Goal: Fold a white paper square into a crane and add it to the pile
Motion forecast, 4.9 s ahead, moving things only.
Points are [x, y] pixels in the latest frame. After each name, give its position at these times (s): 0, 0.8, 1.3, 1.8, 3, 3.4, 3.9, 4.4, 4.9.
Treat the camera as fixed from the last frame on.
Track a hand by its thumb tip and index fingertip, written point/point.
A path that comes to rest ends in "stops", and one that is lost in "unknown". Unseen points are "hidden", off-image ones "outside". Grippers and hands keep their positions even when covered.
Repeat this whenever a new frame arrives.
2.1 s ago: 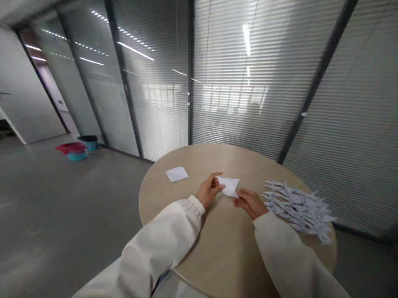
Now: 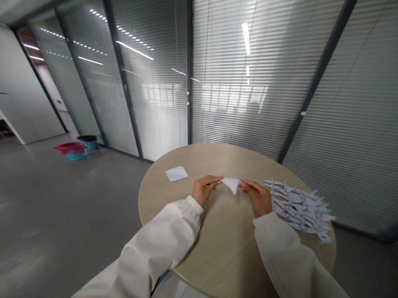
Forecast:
left hand: [221, 182]/[224, 178] [220, 180]/[218, 167] [225, 187]/[224, 176] [223, 182]/[222, 174] [222, 185]/[225, 184] [225, 188]/[227, 181] [226, 190]/[229, 184] [224, 185]/[225, 182] [224, 184]/[223, 182]

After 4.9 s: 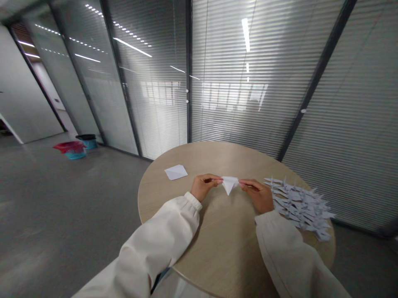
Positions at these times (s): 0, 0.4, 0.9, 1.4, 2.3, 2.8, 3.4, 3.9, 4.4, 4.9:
left hand: [222, 182]/[221, 180] [221, 181]/[217, 177] [223, 182]/[223, 177] [220, 179]/[221, 178] [222, 183]/[224, 183] [224, 185]/[226, 186] [224, 185]/[225, 186] [229, 188]/[223, 181] [227, 185]/[225, 173] [224, 186]/[223, 174]
right hand: [242, 185]/[240, 182] [240, 186]/[241, 176] [239, 185]/[239, 183] [239, 185]/[238, 180] [238, 186]/[236, 182] [238, 185]/[237, 183] [237, 186]/[235, 186] [238, 186]/[238, 186] [233, 190]/[234, 191] [241, 184]/[242, 176]

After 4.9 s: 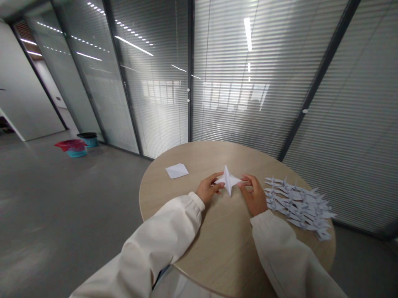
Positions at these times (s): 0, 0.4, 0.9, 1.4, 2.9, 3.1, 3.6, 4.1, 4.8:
white origami paper: [228, 180] [229, 184] [231, 183] [230, 184] [231, 182] [231, 181] [230, 181] [230, 180] [232, 193]
left hand: [225, 185]/[224, 173] [226, 183]/[228, 178] [227, 186]/[228, 178] [225, 183]/[226, 179] [223, 182]/[224, 177] [223, 179]/[223, 177] [221, 178]/[221, 175] [220, 177]/[220, 174] [229, 190]/[230, 177]
right hand: [241, 183]/[242, 176] [238, 188]/[232, 181] [241, 185]/[237, 180] [240, 186]/[237, 180] [242, 183]/[240, 181] [242, 184]/[240, 182] [242, 184]/[240, 182] [242, 184]/[241, 182] [234, 190]/[233, 184]

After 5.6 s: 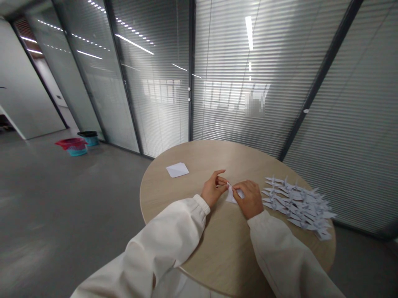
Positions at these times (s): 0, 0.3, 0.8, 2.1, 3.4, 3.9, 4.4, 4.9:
white origami paper: [231, 194] [231, 196] [234, 197] [234, 198] [237, 197] [233, 184] stops
left hand: [229, 187]/[225, 172] [229, 185]/[224, 173] [232, 185]/[232, 181] [233, 187]/[231, 186] [237, 194]/[232, 174] [233, 189]/[230, 176] [231, 184]/[229, 173] [229, 183]/[229, 176]
right hand: [235, 189]/[234, 191] [234, 189]/[232, 192] [236, 187]/[234, 187] [233, 188]/[232, 189] [236, 186]/[240, 184] [242, 182]/[242, 182] stops

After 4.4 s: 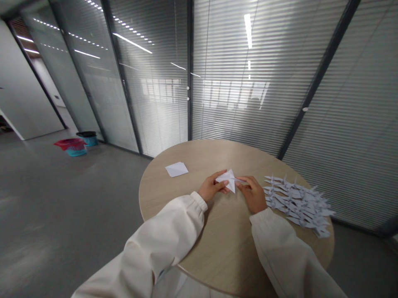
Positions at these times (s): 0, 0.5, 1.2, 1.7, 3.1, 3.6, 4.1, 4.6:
left hand: [230, 183]/[228, 172] [228, 182]/[228, 174] [226, 179]/[227, 175] [223, 176]/[224, 173] [224, 178]/[225, 179] [223, 175]/[223, 178] [226, 178]/[226, 179] [226, 178]/[226, 180]

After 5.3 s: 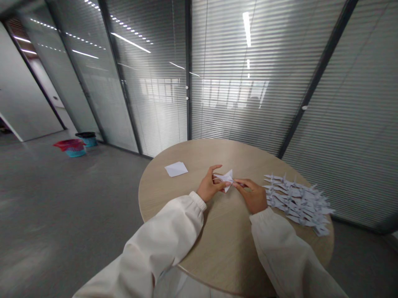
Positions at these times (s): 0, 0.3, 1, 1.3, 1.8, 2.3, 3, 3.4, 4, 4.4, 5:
left hand: [230, 183]/[221, 167] [228, 189]/[222, 166] [224, 184]/[225, 173] [222, 183]/[224, 173] [222, 185]/[228, 176] [228, 184]/[227, 171] [226, 181]/[228, 178] [227, 181]/[229, 179] [230, 181]/[230, 182] [229, 182]/[230, 180] [229, 184]/[231, 178]
right hand: [236, 184]/[234, 181] [241, 180]/[241, 170] [240, 181]/[238, 179] [241, 180]/[239, 179] [235, 186]/[233, 176] [237, 183]/[234, 179] [237, 183]/[234, 180] [237, 182]/[236, 178] [235, 183]/[234, 181] [232, 186]/[235, 182] [234, 184]/[238, 176]

